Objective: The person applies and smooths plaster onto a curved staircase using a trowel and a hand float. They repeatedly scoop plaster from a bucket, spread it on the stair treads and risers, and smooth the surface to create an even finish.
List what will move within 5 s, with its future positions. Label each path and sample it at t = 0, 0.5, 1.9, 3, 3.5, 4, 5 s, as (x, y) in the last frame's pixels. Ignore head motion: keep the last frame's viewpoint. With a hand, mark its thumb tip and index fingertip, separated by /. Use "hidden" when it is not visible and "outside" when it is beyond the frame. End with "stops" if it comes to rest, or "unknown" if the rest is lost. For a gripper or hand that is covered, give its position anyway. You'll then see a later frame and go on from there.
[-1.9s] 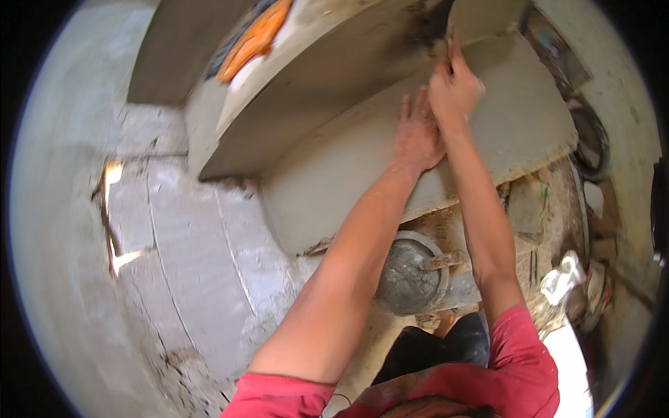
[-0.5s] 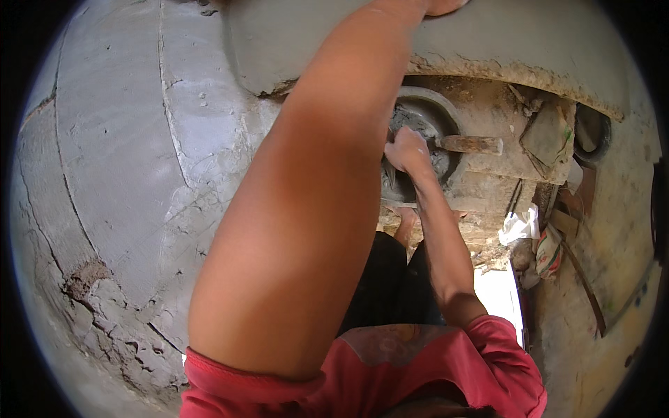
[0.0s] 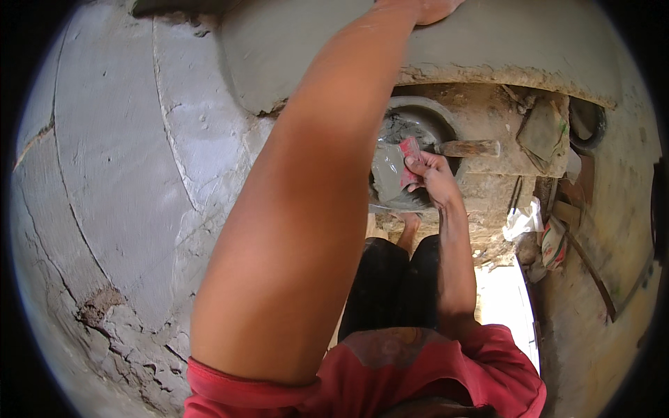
red-handled plaster scraper: (397, 167) (484, 147) hidden (538, 128) (396, 153) (389, 145) (402, 154)
left hand: outside outside (434, 12)/outside outside outside outside unknown
right hand: (406, 158)/(399, 163) (508, 155)/(495, 143) unknown

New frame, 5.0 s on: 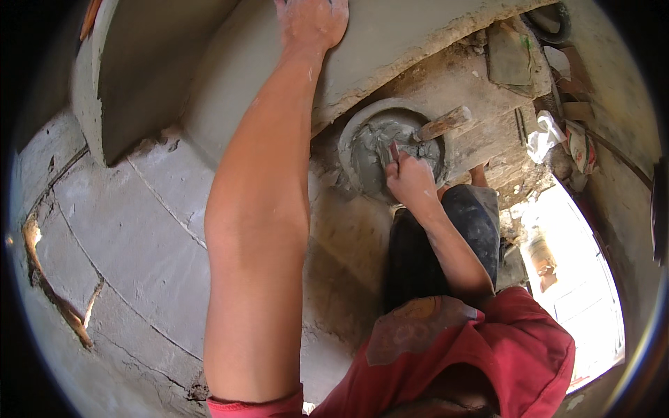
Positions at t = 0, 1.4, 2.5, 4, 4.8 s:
red-handled plaster scraper: (391, 155) (418, 141) outside hidden hidden
right hand: (394, 169)/(400, 165) (432, 147)/(422, 137) outside unknown

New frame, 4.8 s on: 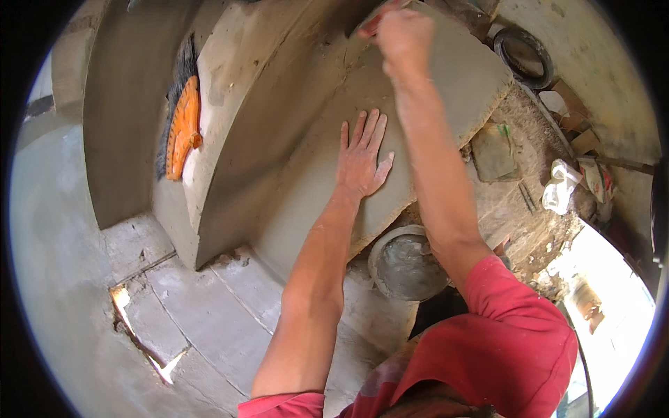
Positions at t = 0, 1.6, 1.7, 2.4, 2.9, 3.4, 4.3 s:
red-handled plaster scraper: (371, 20) (341, 78) (337, 74) (273, 25) outside (271, 136) (283, 68)
right hand: (383, 13)/(373, 24) (346, 86)/(340, 101) (339, 76)/(333, 89) (265, 68)/(285, 27) outside (289, 154)/(292, 116) (327, 67)/(306, 57)

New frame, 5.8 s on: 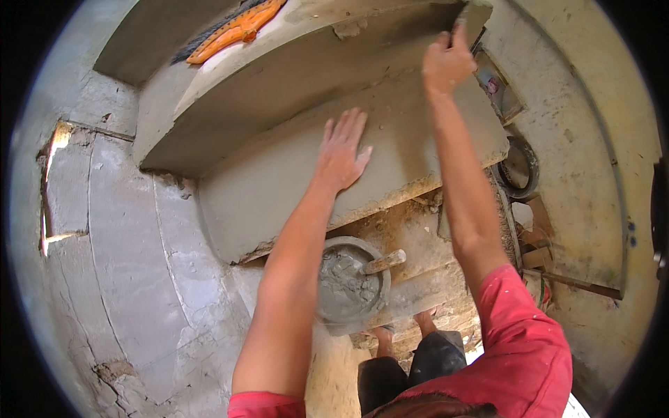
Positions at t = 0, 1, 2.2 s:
red-handled plaster scraper: (459, 23) (361, 50) (319, 95)
left hand: (365, 150)/(357, 115) (302, 175)/(282, 150) (307, 180)/(289, 152)
right hand: (444, 35)/(455, 21) (346, 75)/(365, 55) (309, 123)/(318, 102)

